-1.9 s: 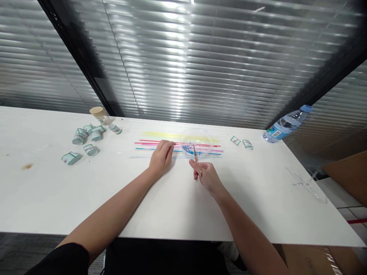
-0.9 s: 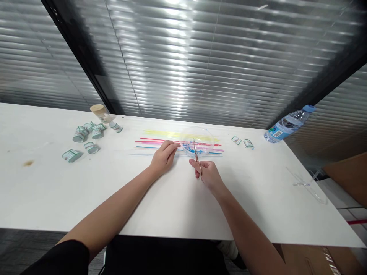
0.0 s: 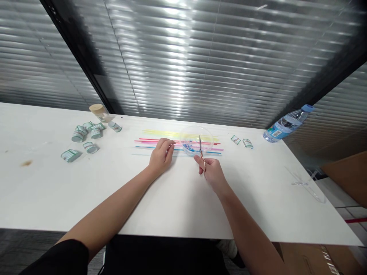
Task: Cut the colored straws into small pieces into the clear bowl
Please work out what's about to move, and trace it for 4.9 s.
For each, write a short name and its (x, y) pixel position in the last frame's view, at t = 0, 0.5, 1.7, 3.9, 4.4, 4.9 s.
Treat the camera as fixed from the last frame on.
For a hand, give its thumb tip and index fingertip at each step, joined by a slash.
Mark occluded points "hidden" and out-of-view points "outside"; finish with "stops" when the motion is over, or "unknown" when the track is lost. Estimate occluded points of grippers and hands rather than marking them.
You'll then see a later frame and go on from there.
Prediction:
right hand: (194, 155)/(202, 172) (191, 158)/(199, 174) (201, 151)/(201, 167) unknown

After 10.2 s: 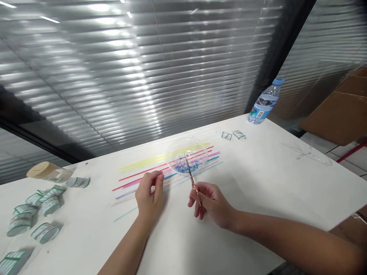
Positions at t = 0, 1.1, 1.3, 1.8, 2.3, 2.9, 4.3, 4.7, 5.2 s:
rose-gold scissors: (193, 183) (193, 181) (192, 181) (192, 181) (197, 176) (198, 175) (196, 180) stops
left hand: (160, 177)/(162, 175) (162, 176)/(164, 175) (162, 176)/(164, 174) (162, 177)/(164, 175) (158, 175)/(153, 169) (156, 174)/(157, 173) (163, 178)/(165, 174) (164, 178)/(167, 176) (165, 179)/(168, 176)
right hand: (191, 190)/(192, 201) (190, 189)/(199, 201) (190, 189)/(199, 202) (190, 188)/(200, 203) (195, 184)/(204, 200) (197, 182)/(205, 202) (193, 186)/(205, 202) stops

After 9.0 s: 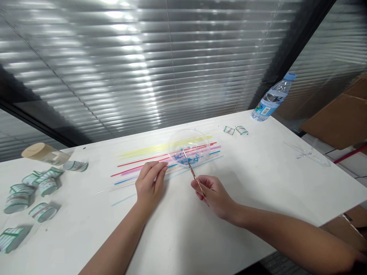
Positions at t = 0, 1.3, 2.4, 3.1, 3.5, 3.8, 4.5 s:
right hand: (191, 181)/(202, 194) (196, 175)/(203, 193) stops

